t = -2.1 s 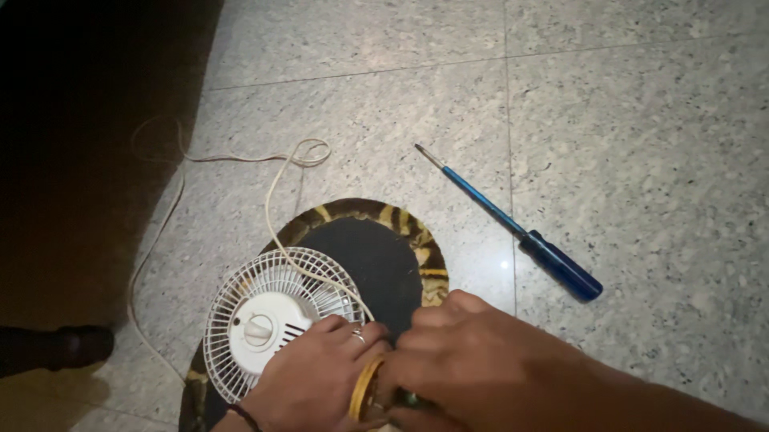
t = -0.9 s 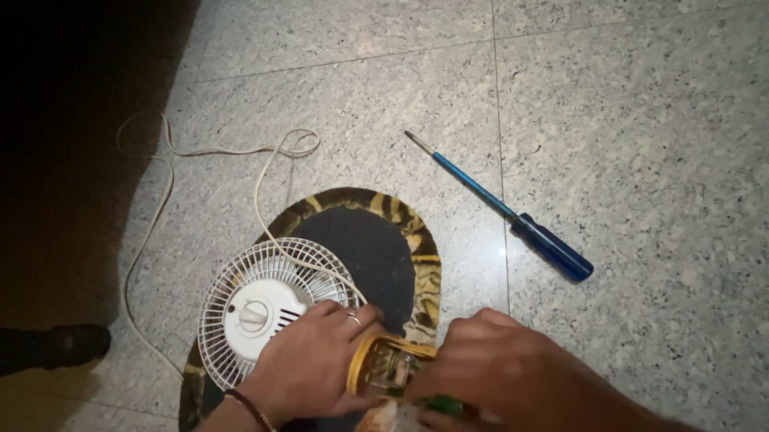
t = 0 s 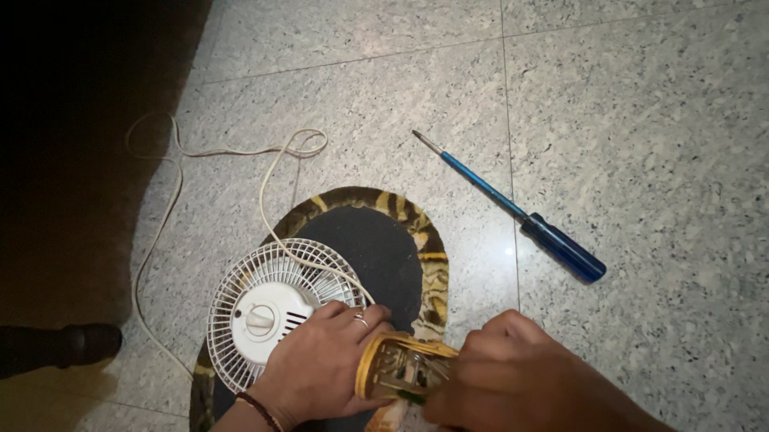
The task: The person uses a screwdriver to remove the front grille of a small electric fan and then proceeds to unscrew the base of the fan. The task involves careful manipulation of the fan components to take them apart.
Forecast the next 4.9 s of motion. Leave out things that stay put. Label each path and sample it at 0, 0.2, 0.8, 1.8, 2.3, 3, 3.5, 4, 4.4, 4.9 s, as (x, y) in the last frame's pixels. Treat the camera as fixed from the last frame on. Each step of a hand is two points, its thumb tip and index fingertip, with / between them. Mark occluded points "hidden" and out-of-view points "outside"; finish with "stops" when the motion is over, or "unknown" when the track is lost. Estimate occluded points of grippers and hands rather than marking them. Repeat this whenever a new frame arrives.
small green screwdriver: (415, 396) (415, 398) (483, 287) (485, 306) (513, 270) (443, 388) (449, 401) (454, 412) (455, 402) (462, 343)
left hand: (395, 398)/(391, 338) (395, 398)/(390, 337) (397, 401)/(390, 343) (399, 398)/(389, 336) (401, 402)/(390, 340) (378, 395)/(389, 339) (385, 393)/(390, 342) (382, 405)/(389, 340) (382, 406)/(393, 341) (388, 390)/(389, 330)
right hand: outside/(444, 417) outside/(439, 419) (493, 286)/(486, 286) (521, 308)/(471, 297) (517, 280)/(498, 274) (440, 410)/(436, 392) outside/(430, 426) (433, 427)/(425, 411) (432, 424)/(419, 408) (442, 364)/(420, 352)

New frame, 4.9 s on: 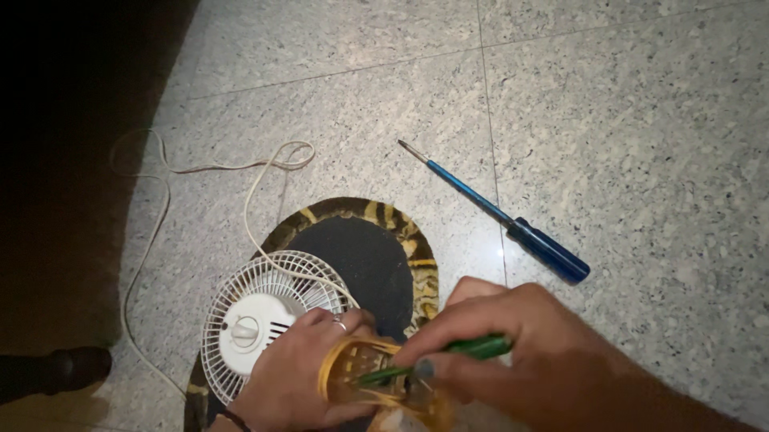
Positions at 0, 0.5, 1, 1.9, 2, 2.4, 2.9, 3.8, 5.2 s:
small white fan with yellow clip base: (270, 332) (275, 335) (279, 334) (270, 335) (272, 334) (280, 335) (280, 336) (306, 332) (301, 330)
small green screwdriver: (440, 356) (453, 317) (445, 317) (430, 318) (455, 309) (484, 270) (468, 274) (505, 273) (535, 306)
left hand: (376, 408)/(375, 347) (397, 381)/(386, 333) (399, 380)/(384, 334) (393, 376)/(380, 334) (396, 377)/(386, 332) (403, 382)/(399, 320) (399, 391)/(395, 330) (422, 380)/(409, 320) (419, 379)/(405, 319)
right hand: (422, 378)/(400, 368) (445, 334)/(436, 327) (423, 358)/(436, 350) (433, 326)/(411, 316) (444, 317)/(421, 310) (493, 262)/(477, 266) (471, 279)/(452, 270) (496, 301)/(505, 297) (542, 328)/(535, 320)

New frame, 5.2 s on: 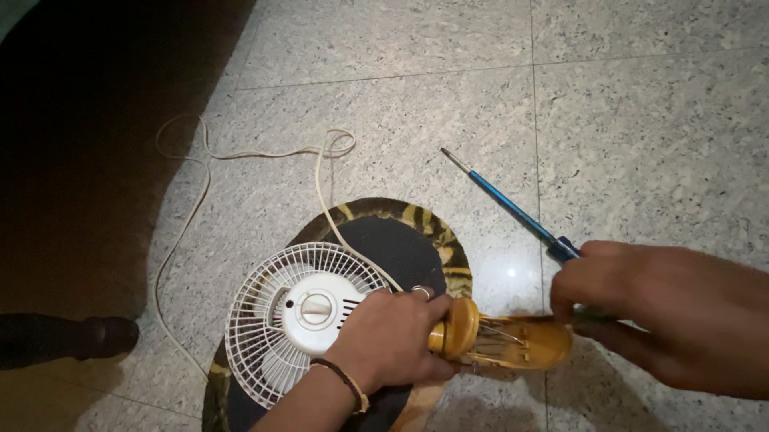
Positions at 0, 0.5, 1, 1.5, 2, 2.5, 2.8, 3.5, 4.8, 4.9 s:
small green screwdriver: (584, 318) (567, 278) (553, 247) (513, 284) (598, 266) (560, 312) (568, 324) (587, 352) (592, 335) (586, 339)
right hand: (591, 340)/(582, 332) (579, 340)/(576, 342) (555, 266)/(541, 251) (511, 287)/(502, 282) (576, 284)/(577, 257) (552, 325)/(552, 321) (569, 342)/(559, 336) (598, 373)/(569, 360) (593, 351)/(586, 328) (591, 359)/(582, 334)

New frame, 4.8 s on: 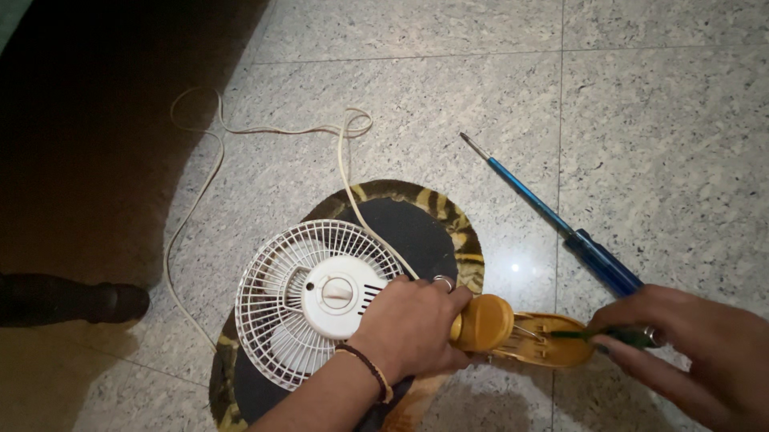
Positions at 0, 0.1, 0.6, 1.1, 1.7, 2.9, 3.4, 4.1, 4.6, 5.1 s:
small green screwdriver: (603, 336) (597, 339) (604, 340) (628, 327) (608, 324) (582, 324) (552, 323) (546, 330) (543, 327) (568, 341)
right hand: (604, 352)/(598, 329) (601, 359)/(592, 334) (605, 355)/(592, 338) (633, 344)/(620, 328) (613, 336)/(600, 320) (584, 343)/(563, 326) (558, 341)/(538, 327) (551, 344)/(529, 332) (557, 346)/(535, 333) (545, 351)/(532, 335)

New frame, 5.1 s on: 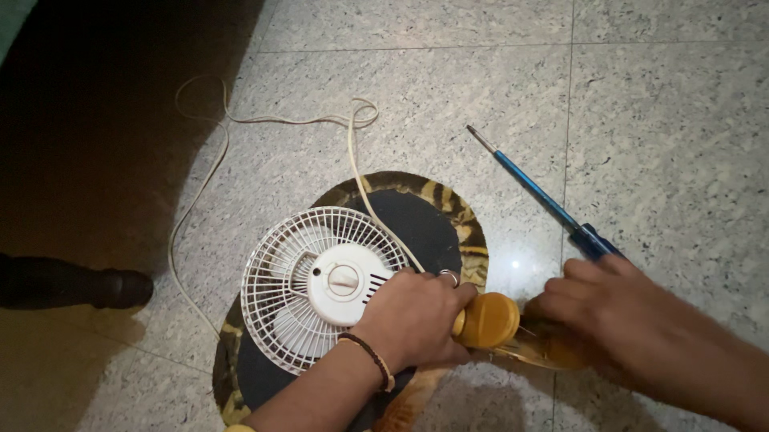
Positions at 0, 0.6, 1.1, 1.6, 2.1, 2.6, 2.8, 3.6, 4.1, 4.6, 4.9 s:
small green screwdriver: (576, 341) (606, 359) hidden hidden hidden (598, 344) (590, 347) (593, 358) (591, 359) (582, 354) (569, 364)
right hand: (554, 349)/(540, 333) (595, 368)/(575, 347) (577, 370)/(551, 333) (567, 374)/(550, 349) (558, 372)/(540, 339) (605, 355)/(599, 339) (594, 366)/(579, 344) (586, 371)/(568, 350) (567, 373)/(551, 349) (568, 369)/(554, 360) (537, 378)/(532, 368)

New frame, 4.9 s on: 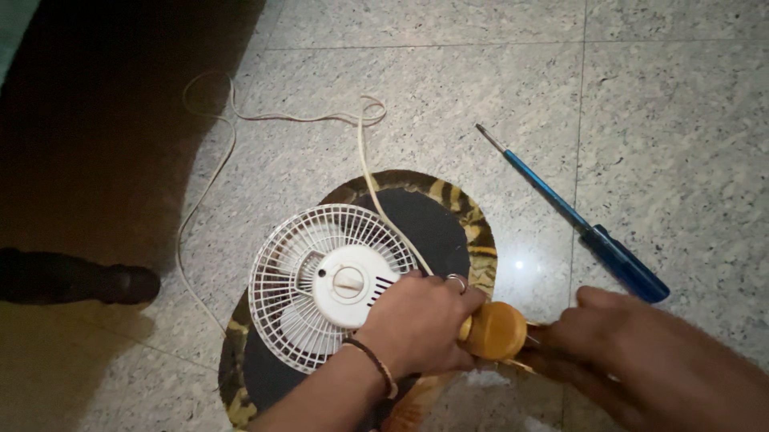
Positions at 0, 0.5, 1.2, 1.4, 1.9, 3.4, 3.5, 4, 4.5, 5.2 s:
small white fan with yellow clip base: (370, 289) (368, 291) (367, 291) (363, 291) (355, 286) stops
small green screwdriver: (579, 364) hidden hidden hidden (611, 319) (611, 313) (590, 337) hidden hidden (554, 340)
left hand: (472, 370)/(468, 308) (473, 371)/(468, 310) (465, 372)/(464, 313) (465, 359)/(462, 309) (464, 353)/(459, 302) (456, 359)/(456, 306) (455, 358)/(457, 305) (454, 361)/(456, 308) (456, 361)/(458, 308) (453, 367)/(459, 306)
right hand: (547, 377)/(541, 367) (532, 385)/(519, 360) (540, 374)/(535, 357) (528, 372)/(534, 359) (625, 320)/(611, 316) (605, 311)/(595, 306) (577, 351)/(561, 346) (546, 386)/(542, 381) (548, 397)/(543, 392) (554, 369)/(534, 352)

